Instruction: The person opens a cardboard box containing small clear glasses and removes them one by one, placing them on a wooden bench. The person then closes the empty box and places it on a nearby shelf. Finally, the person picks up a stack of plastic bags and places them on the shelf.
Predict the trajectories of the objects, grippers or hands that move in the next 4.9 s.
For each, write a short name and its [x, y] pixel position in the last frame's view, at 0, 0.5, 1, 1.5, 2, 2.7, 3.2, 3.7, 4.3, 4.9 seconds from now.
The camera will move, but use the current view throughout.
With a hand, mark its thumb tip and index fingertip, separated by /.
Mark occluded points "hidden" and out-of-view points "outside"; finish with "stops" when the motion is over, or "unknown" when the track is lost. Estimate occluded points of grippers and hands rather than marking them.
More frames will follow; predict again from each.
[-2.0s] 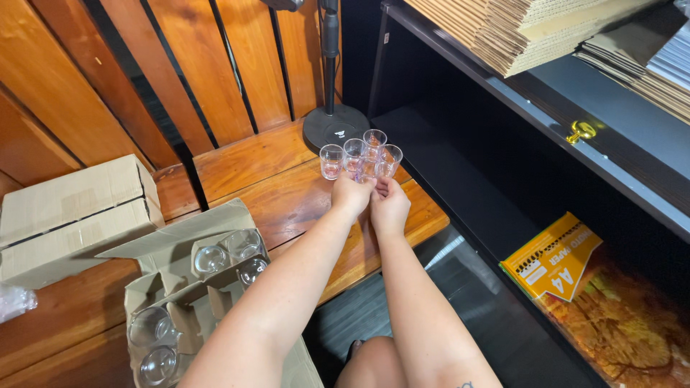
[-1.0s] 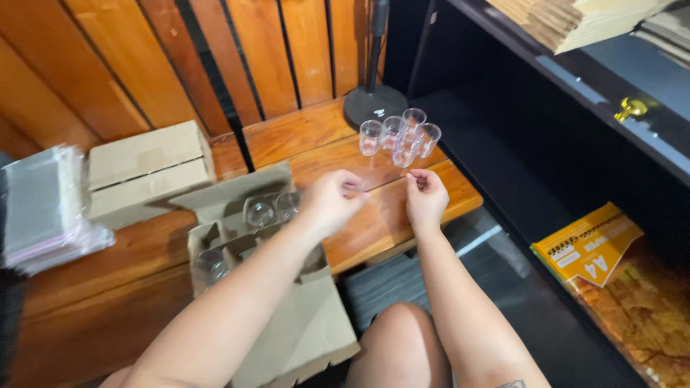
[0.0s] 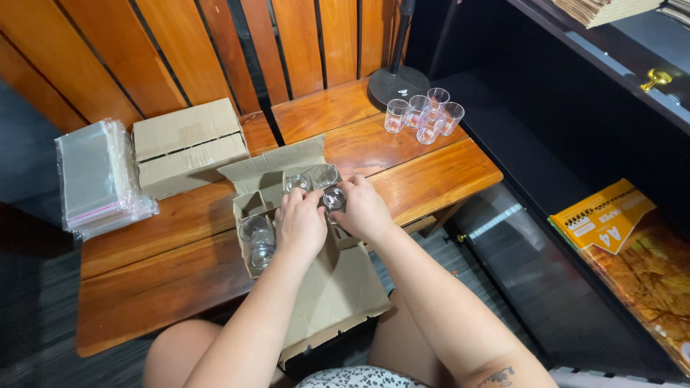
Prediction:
small clear glass: [333, 199] [335, 196] [362, 167] [392, 154] [405, 148] [408, 130] stops
left hand: [322, 209]/[321, 196] [317, 205]/[320, 194] [344, 175]/[330, 171] [390, 152]/[381, 157] [415, 161]/[401, 144] [414, 148]/[397, 134] [416, 144]/[400, 137] [421, 148]/[408, 141] [330, 191]/[327, 179] [256, 282]/[247, 259]
right hand: [332, 218]/[340, 190] [331, 209]/[339, 185] [352, 179]/[371, 145] [389, 171]/[415, 149] [408, 163]/[419, 145] [409, 145]/[418, 135] [412, 143]/[418, 140] [417, 144]/[422, 139] [350, 182]/[354, 174] [284, 266]/[268, 249]

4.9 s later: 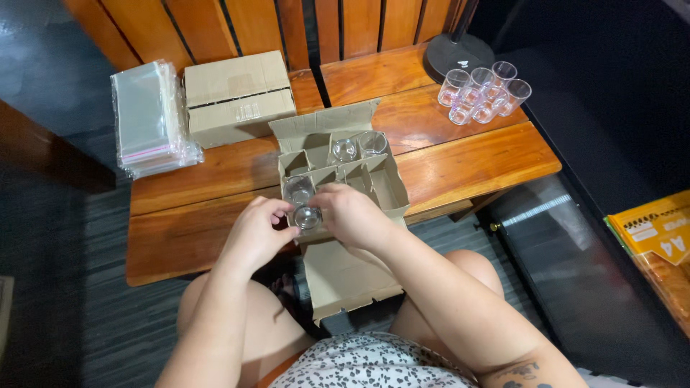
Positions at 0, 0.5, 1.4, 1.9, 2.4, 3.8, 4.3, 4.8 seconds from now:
small clear glass: [306, 218] [306, 216] [349, 171] [442, 123] [489, 126] [520, 117] stops
left hand: [298, 234]/[290, 212] [299, 234]/[289, 214] [345, 188]/[332, 157] [451, 133]/[434, 131] [505, 142]/[489, 116] [522, 132]/[510, 114] [527, 138]/[511, 112] [514, 167]/[507, 146]
right hand: [326, 223]/[312, 204] [322, 229]/[300, 209] [342, 191]/[344, 151] [446, 144]/[473, 117] [510, 141]/[524, 126] [516, 121]/[540, 107] [511, 125]/[540, 107] [518, 122]/[527, 113]

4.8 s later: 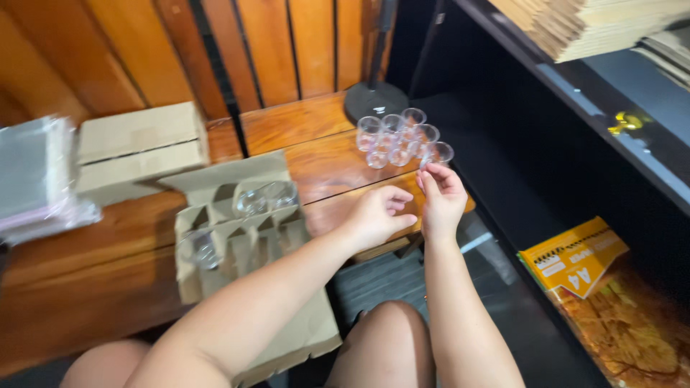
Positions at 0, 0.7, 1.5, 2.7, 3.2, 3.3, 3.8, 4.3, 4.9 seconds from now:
small clear glass: [251, 203] [245, 203] [234, 201] [318, 176] [387, 184] [396, 184] [413, 169] stops
left hand: [415, 220]/[410, 197] [219, 214]/[221, 203] [213, 214]/[222, 200] [324, 189]/[305, 164] [391, 200]/[380, 170] [396, 197]/[388, 170] [416, 185]/[403, 168] stops
right hand: [421, 172]/[428, 163] [245, 216]/[246, 198] [220, 216]/[235, 197] [313, 199]/[336, 170] [383, 200]/[399, 177] [392, 198]/[408, 178] [409, 186]/[425, 170] stops

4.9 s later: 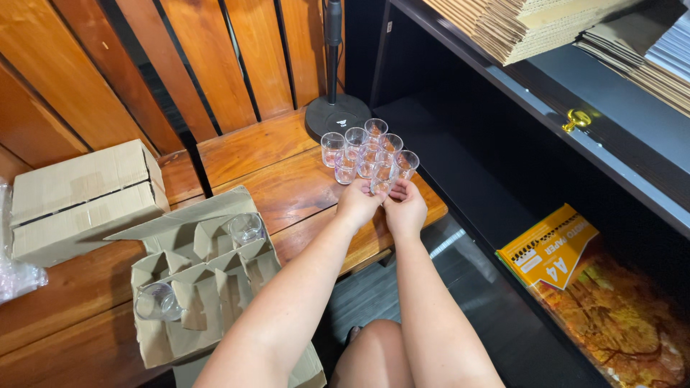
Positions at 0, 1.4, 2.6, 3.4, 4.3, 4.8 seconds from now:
small clear glass: [246, 230] [248, 227] [243, 218] [330, 192] [359, 178] [358, 180]
left hand: [384, 193]/[373, 185] [235, 236]/[228, 220] [232, 240]/[221, 217] [329, 208]/[319, 180] [365, 194]/[345, 179] [362, 199]/[345, 180]
right hand: [378, 192]/[394, 180] [258, 231]/[258, 215] [249, 233]/[252, 201] [323, 206]/[340, 183] [355, 200]/[374, 183] [362, 202]/[378, 189]

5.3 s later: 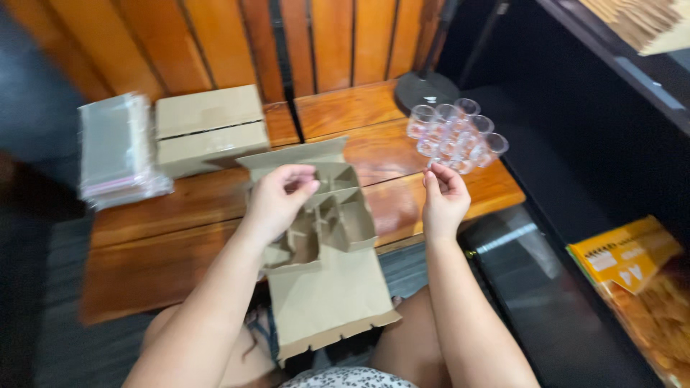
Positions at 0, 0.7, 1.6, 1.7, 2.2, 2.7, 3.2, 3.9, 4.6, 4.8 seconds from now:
small clear glass: [269, 220] [266, 222] [277, 211] [290, 203] [419, 174] [462, 180] stops
left hand: [316, 186]/[313, 170] [255, 246]/[248, 214] [266, 234]/[257, 198] [279, 225]/[272, 188] [419, 190]/[410, 155] [464, 189]/[458, 172] [466, 185]/[455, 172] [399, 278]/[404, 258] [294, 343]/[287, 319] [297, 381]/[292, 344]
right hand: [427, 174]/[434, 164] [273, 245]/[275, 212] [277, 234]/[278, 200] [290, 223]/[293, 188] [412, 190]/[435, 164] [460, 187]/[481, 173] [458, 181]/[481, 168] [434, 227]/[438, 220] [382, 348]/[381, 304] [389, 365]/[378, 315]

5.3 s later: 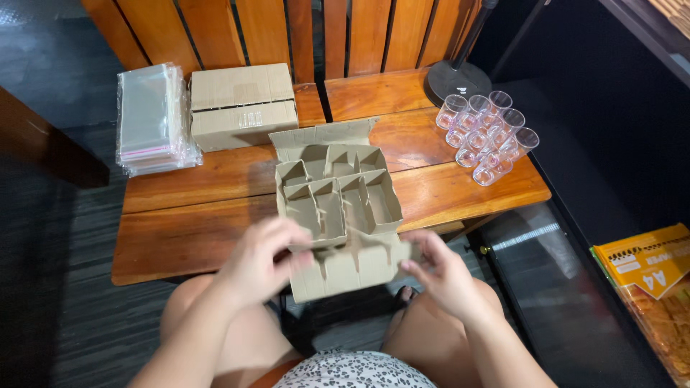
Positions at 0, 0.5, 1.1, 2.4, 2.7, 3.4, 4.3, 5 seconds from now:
cardboard box with dividers: [337, 196] [340, 200] [337, 192] [359, 198] [361, 199] [368, 202] [374, 213] [527, 226]
left hand: [312, 256]/[309, 243] [329, 198]/[318, 215] [329, 206]/[321, 203] [309, 144]/[305, 156] [320, 174]/[306, 155] [316, 184]/[312, 177] [322, 235]/[321, 218] [503, 313]/[507, 228]
right hand: [401, 263]/[404, 243] [379, 241]/[382, 204] [369, 202]/[380, 194] [401, 199]/[416, 181] [421, 192]/[422, 188] [372, 248]/[380, 258] [396, 291]/[408, 274] [548, 317]/[550, 298]

